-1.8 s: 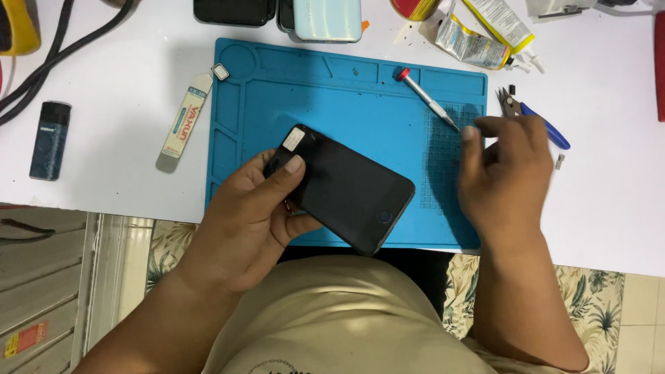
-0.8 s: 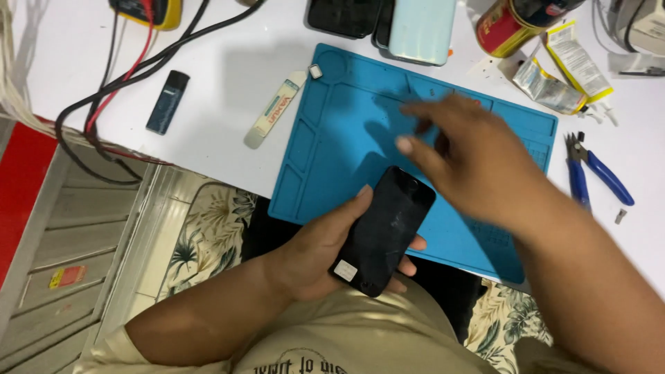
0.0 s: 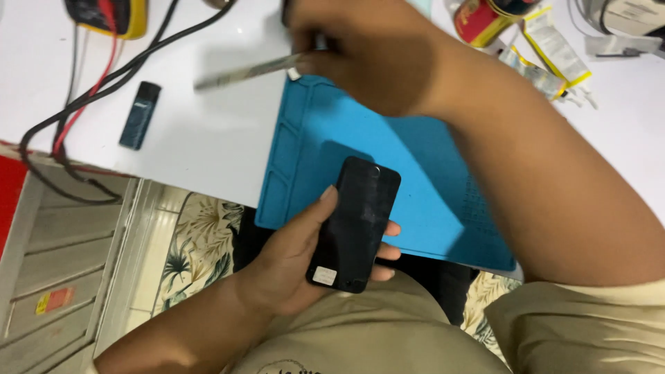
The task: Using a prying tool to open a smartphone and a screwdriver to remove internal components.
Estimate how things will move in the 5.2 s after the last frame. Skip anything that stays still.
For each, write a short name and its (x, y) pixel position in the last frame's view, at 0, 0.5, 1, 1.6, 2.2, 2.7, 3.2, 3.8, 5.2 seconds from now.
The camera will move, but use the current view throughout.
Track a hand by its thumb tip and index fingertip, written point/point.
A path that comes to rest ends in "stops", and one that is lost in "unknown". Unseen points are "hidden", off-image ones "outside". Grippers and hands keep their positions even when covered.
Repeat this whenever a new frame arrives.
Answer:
black smartphone body: (354, 225) (430, 153) (426, 166) (425, 173) (427, 172) (428, 171) (426, 179) (434, 178) (425, 162)
phone screen with red backing: (354, 225) (430, 153) (426, 166) (425, 173) (427, 172) (428, 171) (426, 179) (434, 178) (425, 162)
flat metal Yaxun prying tool: (265, 68) (613, 78) (575, 121) (562, 135) (572, 154) (565, 170) (545, 156) (528, 109) (569, 146)
left hand: (328, 187)/(390, 208) (426, 73)/(481, 135) (425, 95)/(474, 155) (434, 102)/(470, 173) (440, 105)/(477, 155) (441, 106)/(481, 155) (441, 108)/(475, 168) (451, 112)/(461, 200) (439, 109)/(471, 155)
right hand: (302, 58)/(312, 57) (531, 110)/(551, 99) (509, 121)/(521, 115) (494, 130)/(502, 126) (497, 140)/(510, 132) (493, 146)/(511, 136) (479, 145)/(503, 130) (491, 128)/(488, 121) (506, 130)/(513, 130)

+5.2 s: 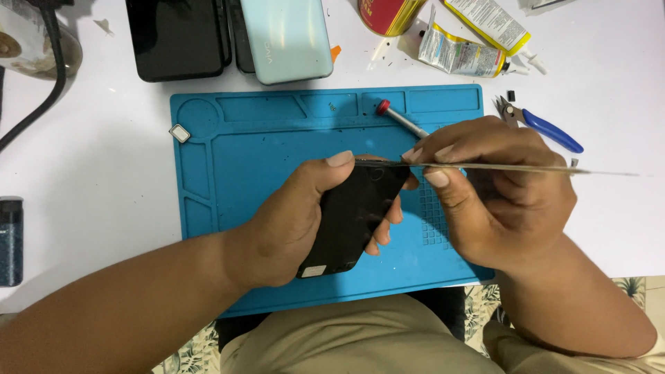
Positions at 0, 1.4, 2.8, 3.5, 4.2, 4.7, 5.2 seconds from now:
black smartphone body: (351, 218) (346, 204) (337, 198) (335, 198) (329, 181) (321, 176) (310, 164)
phone screen with red backing: (351, 218) (346, 204) (337, 198) (335, 198) (329, 181) (321, 176) (310, 164)
flat metal Yaxun prying tool: (514, 168) (491, 168) (472, 182) (466, 168) (464, 199) (448, 177) (456, 207)
left hand: (349, 153)/(406, 190) (306, 122)/(402, 174) (293, 119)/(397, 142) (284, 110)/(390, 148) (272, 105)/(374, 126) (254, 98)/(357, 114) (230, 97)/(339, 98)
right hand: (434, 165)/(443, 162) (433, 161)/(460, 154) (416, 167)/(436, 169) (416, 172)/(437, 165) (408, 184)/(430, 183) (402, 179)/(422, 173) (398, 195)/(417, 191)

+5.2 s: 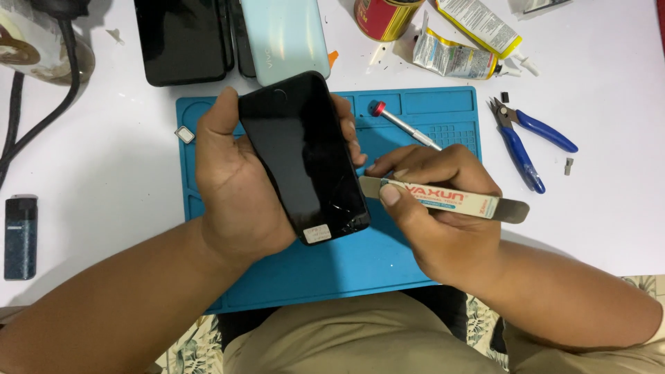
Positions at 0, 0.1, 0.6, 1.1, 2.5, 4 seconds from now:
black smartphone body: (304, 158) (303, 159) (289, 148) (288, 144) (338, 169) (333, 163)
phone screen with red backing: (304, 158) (303, 159) (289, 148) (288, 144) (341, 169) (336, 160)
flat metal Yaxun prying tool: (444, 198) (443, 195) (444, 196) (428, 174) (444, 211) (421, 283)
left hand: (230, 96)/(332, 96) (223, 96)/(334, 104) (201, 92)/(322, 88) (197, 88)/(316, 83) (315, 138)/(341, 100) (321, 172)/(325, 105)
right hand: (389, 188)/(407, 184) (389, 184)/(407, 183) (393, 188)/(409, 184) (394, 185)/(404, 177) (383, 197)/(393, 174) (378, 227)/(379, 210)

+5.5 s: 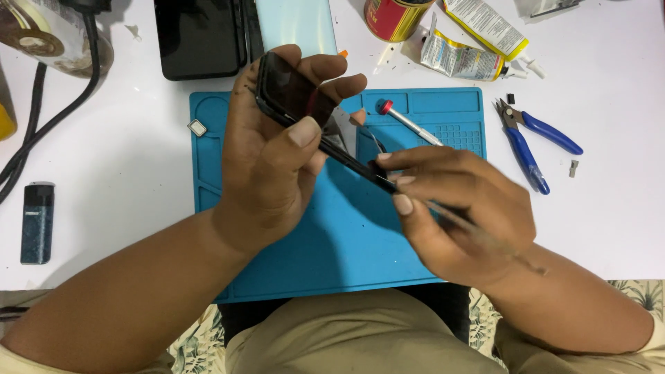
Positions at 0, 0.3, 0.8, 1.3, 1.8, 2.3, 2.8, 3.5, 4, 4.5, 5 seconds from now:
black smartphone body: (326, 143) (320, 141) (313, 128) (348, 171) (416, 165) (391, 160) (361, 135) (357, 165) (334, 150) (335, 150) (329, 147)
phone screen with red backing: (327, 123) (321, 118) (319, 113) (350, 171) hidden hidden hidden hidden (346, 150) (338, 149) (333, 146)
flat metal Yaxun prying tool: (468, 226) (471, 215) (443, 258) (450, 208) (456, 162) (462, 120) (438, 134) (426, 160) (432, 162) (375, 180) (381, 175)
left hand: (311, 123)/(299, 62) (303, 119)/(294, 52) (277, 94)/(280, 44) (330, 100)/(363, 63) (352, 116)/(398, 163) (349, 112)/(406, 121) (318, 91)/(351, 99) (388, 192)/(340, 87) (337, 167)/(338, 64) (251, 105)/(330, 48) (231, 119)/(325, 40)
right hand: (403, 195)/(404, 189) (400, 190)/(400, 188) (399, 218)/(396, 203) (447, 171)/(414, 155) (460, 164)/(476, 179) (425, 127)/(423, 146) (398, 155)/(390, 136) (380, 199)/(384, 178) (388, 195)/(385, 164) (335, 234)/(364, 152) (338, 231)/(372, 164)

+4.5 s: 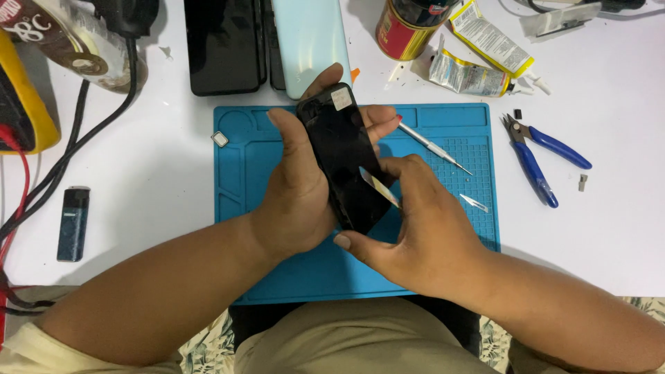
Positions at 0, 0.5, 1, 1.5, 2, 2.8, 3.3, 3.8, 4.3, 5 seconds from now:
black smartphone body: (345, 161) (341, 158) (341, 159) (329, 162) (326, 148) (326, 147) (356, 144) (373, 185) (349, 230) (353, 227)
phone screen with red backing: (348, 160) (343, 157) (344, 158) (347, 154) (368, 121) (378, 107) (403, 82) (396, 126) (371, 159) (354, 169)
flat metal Yaxun prying tool: (382, 190) (388, 185) (391, 187) (394, 187) (414, 151) (448, 141) (467, 136) (438, 101) (437, 135) (423, 135)
left hand: (271, 120)/(342, 69) (254, 132)/(338, 63) (257, 129)/(337, 63) (248, 120)/(332, 60) (241, 110)/(314, 51) (244, 109)/(302, 55) (266, 94)/(323, 70) (345, 164)/(338, 144) (324, 229)/(310, 193) (339, 275)/(322, 204)
right hand: (344, 240)/(372, 164) (347, 237)/(379, 175) (354, 233)/(380, 176) (360, 229)/(378, 174) (419, 184)/(394, 187) (402, 180)/(384, 161) (421, 141)/(421, 145) (424, 160)/(418, 154) (397, 177)/(396, 154) (397, 160)/(396, 134)

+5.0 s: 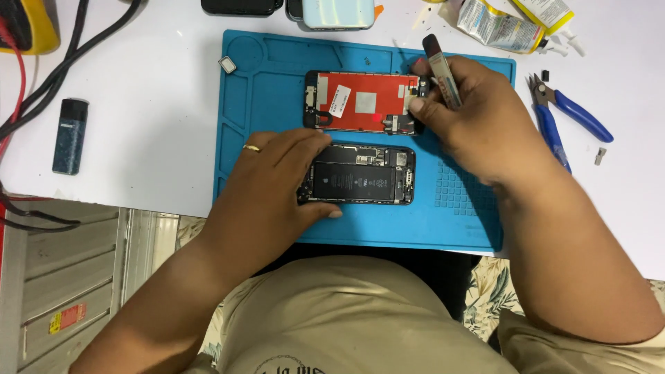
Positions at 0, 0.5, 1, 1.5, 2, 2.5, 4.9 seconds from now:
phone screen with red backing: (366, 103) (362, 103) (364, 106) (381, 106) (366, 104) (357, 102) (335, 94)
flat metal Yaxun prying tool: (443, 75) (435, 86) (467, 70) (494, 81) (474, 76) stops
left hand: (337, 216)/(327, 140) (337, 217)/(323, 139) (333, 217)/(324, 140) (351, 143)/(359, 98) (329, 124)/(346, 84) (322, 137)/(336, 72) (315, 120)/(321, 72)
right hand: (411, 101)/(413, 74) (410, 102)/(416, 76) (462, 81)/(465, 83) (500, 99)/(523, 94) (453, 88)/(471, 64) (405, 97)/(409, 60) (534, 101)/(496, 88)

